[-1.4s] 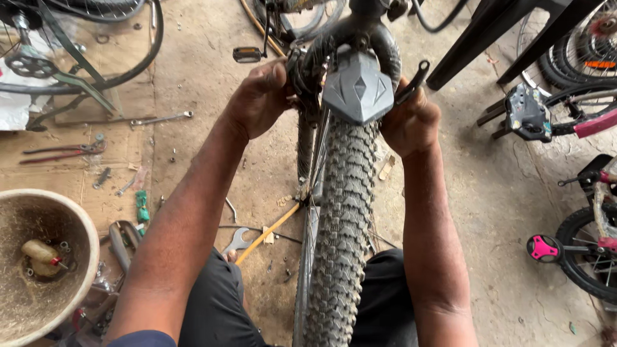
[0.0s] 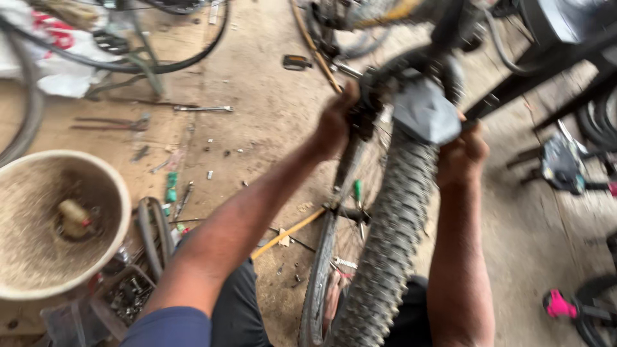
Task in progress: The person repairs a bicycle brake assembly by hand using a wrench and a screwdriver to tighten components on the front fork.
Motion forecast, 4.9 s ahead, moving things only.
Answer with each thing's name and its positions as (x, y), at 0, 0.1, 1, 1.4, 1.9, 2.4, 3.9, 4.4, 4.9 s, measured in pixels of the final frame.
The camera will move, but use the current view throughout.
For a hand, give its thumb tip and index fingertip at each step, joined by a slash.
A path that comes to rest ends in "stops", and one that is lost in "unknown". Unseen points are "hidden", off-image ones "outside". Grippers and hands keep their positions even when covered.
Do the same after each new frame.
bicycle with knobby tire and grey-orange mudguard: (407, 164) (416, 161) (407, 173) (395, 174) (396, 172) (395, 169) hidden (341, 193) (420, 209)
left hand: (347, 76)/(378, 103) (349, 83)/(380, 106) (357, 89)/(376, 92) (360, 89)/(372, 101) (355, 85)/(372, 90) (364, 87)/(373, 96) unknown
right hand: (473, 130)/(452, 112) (478, 124)/(463, 110) (462, 132)/(447, 105) (460, 129)/(437, 104) (473, 133)/(443, 108) (459, 123)/(437, 106) (476, 193)/(468, 190) (413, 277)/(426, 268) (425, 321)/(434, 316)

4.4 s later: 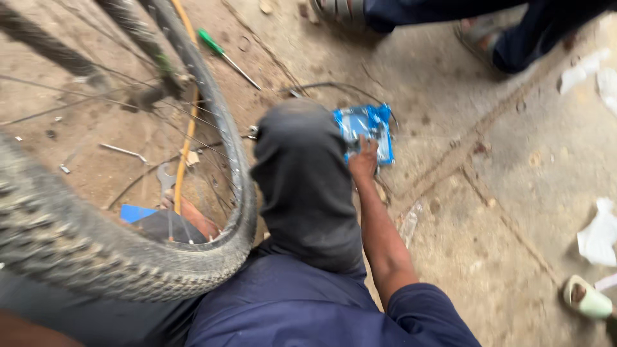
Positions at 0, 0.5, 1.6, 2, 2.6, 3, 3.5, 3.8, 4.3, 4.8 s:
bicycle with knobby tire and grey-orange mudguard: (106, 154) (181, 125) (207, 55) (157, 49) (182, 49) stops
black brake pad with threaded stud: hidden hidden (387, 86) (219, 138) (232, 146) (226, 142) (232, 142) stops
small metal nut and washers: hidden hidden hidden (233, 142) (254, 149) (245, 145) (246, 151) (244, 152) (246, 148) (243, 147)
left hand: (123, 224)/(88, 168) (283, 294)/(267, 259) (233, 158)/(224, 148) (224, 158)/(232, 145) (228, 167)/(225, 157) (228, 158)/(229, 146) (234, 158)/(235, 142) (235, 159)/(235, 142) (235, 163)/(232, 137) (232, 159)/(233, 136)
right hand: (355, 150)/(362, 135) (377, 183)/(383, 174) (384, 102)/(388, 91) (246, 147)/(245, 137) (263, 133)/(259, 147) (255, 138)/(245, 139) (258, 141)/(247, 143) (253, 145)/(250, 153) (248, 155)/(244, 145) (245, 156)/(242, 140)

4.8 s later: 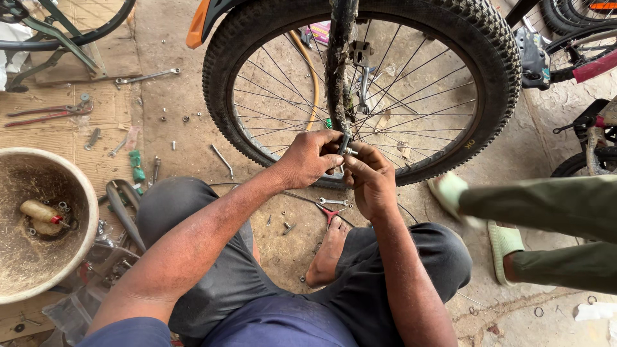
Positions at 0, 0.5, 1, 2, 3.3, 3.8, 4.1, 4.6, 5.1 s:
bicycle with knobby tire and grey-orange mudguard: (355, 67) (355, 67) (355, 67) (355, 67) (355, 67) (355, 67) (355, 67) (356, 60) (344, 62)
black brake pad with threaded stud: (344, 145) (346, 144) (343, 141) (351, 136) (381, 0) (370, 49) (372, 53) (366, 48) (363, 58)
small metal nut and washers: (352, 151) (353, 153) (355, 151) (356, 158) (398, 97) (392, 83) (387, 74) (379, 56) (381, 55)
left hand: (340, 158)/(345, 141) (342, 160)/(347, 141) (341, 156)/(345, 140) (343, 146)/(356, 142) (388, 11)/(380, 10) (360, 47)/(361, 48) (362, 60)/(361, 57) (363, 55)/(361, 58) (361, 61)/(361, 59)
right hand: (352, 159)/(352, 146) (353, 157)/(354, 147) (359, 155)/(361, 148) (368, 146)/(362, 131) (421, 81)/(408, 86) (377, 73)/(369, 74) (370, 73)/(373, 73) (375, 71)/(373, 72) (373, 66)/(384, 45)

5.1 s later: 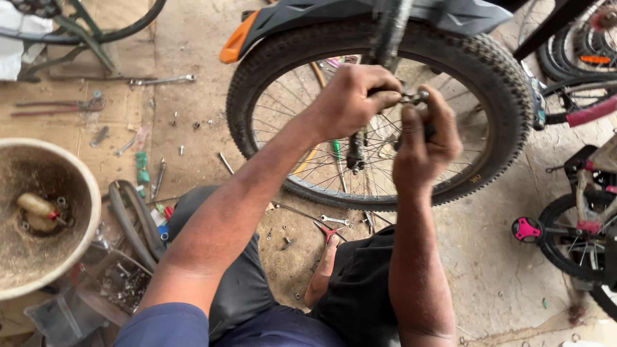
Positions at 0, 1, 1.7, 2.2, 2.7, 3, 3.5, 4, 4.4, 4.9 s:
bicycle with knobby tire and grey-orange mudguard: (376, 94) (380, 94) (385, 95) (386, 96) (387, 97) (391, 93) (390, 93) (395, 96) stops
small metal nut and washers: (420, 96) (457, 91) (453, 85) (454, 80) (453, 81) (440, 98) (424, 119) (412, 135) (403, 146) (397, 143)
left hand: (398, 98)/(398, 96) (414, 91)/(412, 88) (418, 89)/(420, 88) (416, 89)/(413, 81) (420, 92)/(422, 79) (416, 107)/(414, 105) (407, 81)/(389, 69) (357, 84)/(358, 90) (396, 148)/(385, 137) (388, 129)/(384, 132)
right hand: (411, 105)/(424, 87) (446, 96)/(450, 107) (442, 85)/(446, 93) (442, 80)/(447, 88) (444, 85)/(447, 90) (463, 40)/(452, 54) (434, 113)/(420, 123) (432, 126)/(420, 117) (416, 129)/(402, 131) (413, 132)/(401, 130)

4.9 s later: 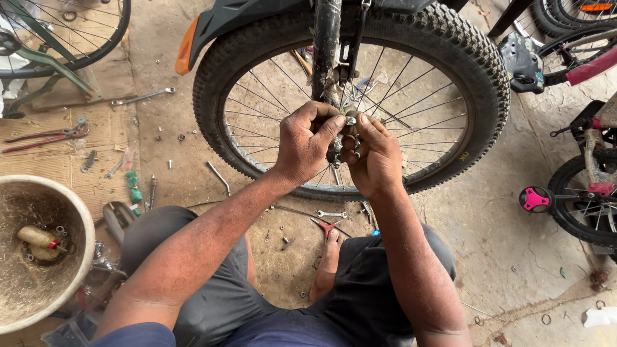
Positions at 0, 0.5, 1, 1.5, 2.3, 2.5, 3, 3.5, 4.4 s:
bicycle with knobby tire and grey-orange mudguard: (345, 82) (341, 87) (344, 85) (341, 84) (340, 87) (340, 85) (338, 85) (343, 84) (358, 81)
left hand: (338, 117)/(336, 121) (314, 63)/(324, 75) (327, 58)/(334, 67) (323, 51)/(334, 58) (324, 50)/(337, 57) (326, 49)/(336, 58) (319, 43)/(335, 52) (315, 39)/(332, 48) (314, 49)/(335, 55)
right hand: (366, 117)/(355, 116) (382, 55)/(374, 62) (373, 53)/(364, 62) (365, 56)/(356, 55) (356, 70)/(354, 63) (354, 69)/(353, 62) (351, 66)/(350, 57) (351, 74)/(352, 63) (348, 80)/(347, 73)

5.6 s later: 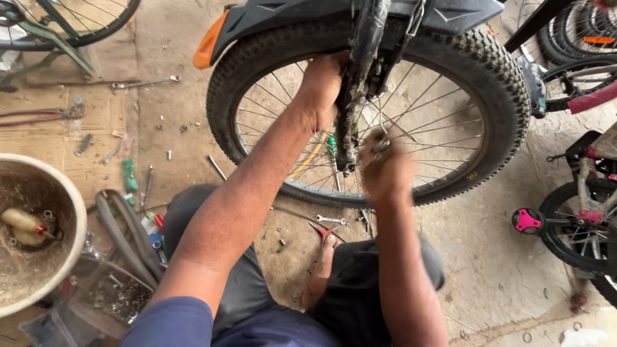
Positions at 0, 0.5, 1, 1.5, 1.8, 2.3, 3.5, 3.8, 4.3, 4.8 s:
small metal nut and washers: (382, 146) (340, 173) (348, 173) (358, 173) (396, 146) hidden hidden hidden hidden hidden
right hand: (387, 135)/(374, 135) (350, 184)/(337, 155) (349, 178)/(345, 162) (368, 165)/(358, 156) (398, 153)/(394, 143) (376, 76)/(379, 76) (330, 215)/(322, 211) (307, 222)/(297, 215) (319, 200)/(314, 196) (341, 187)/(335, 176)

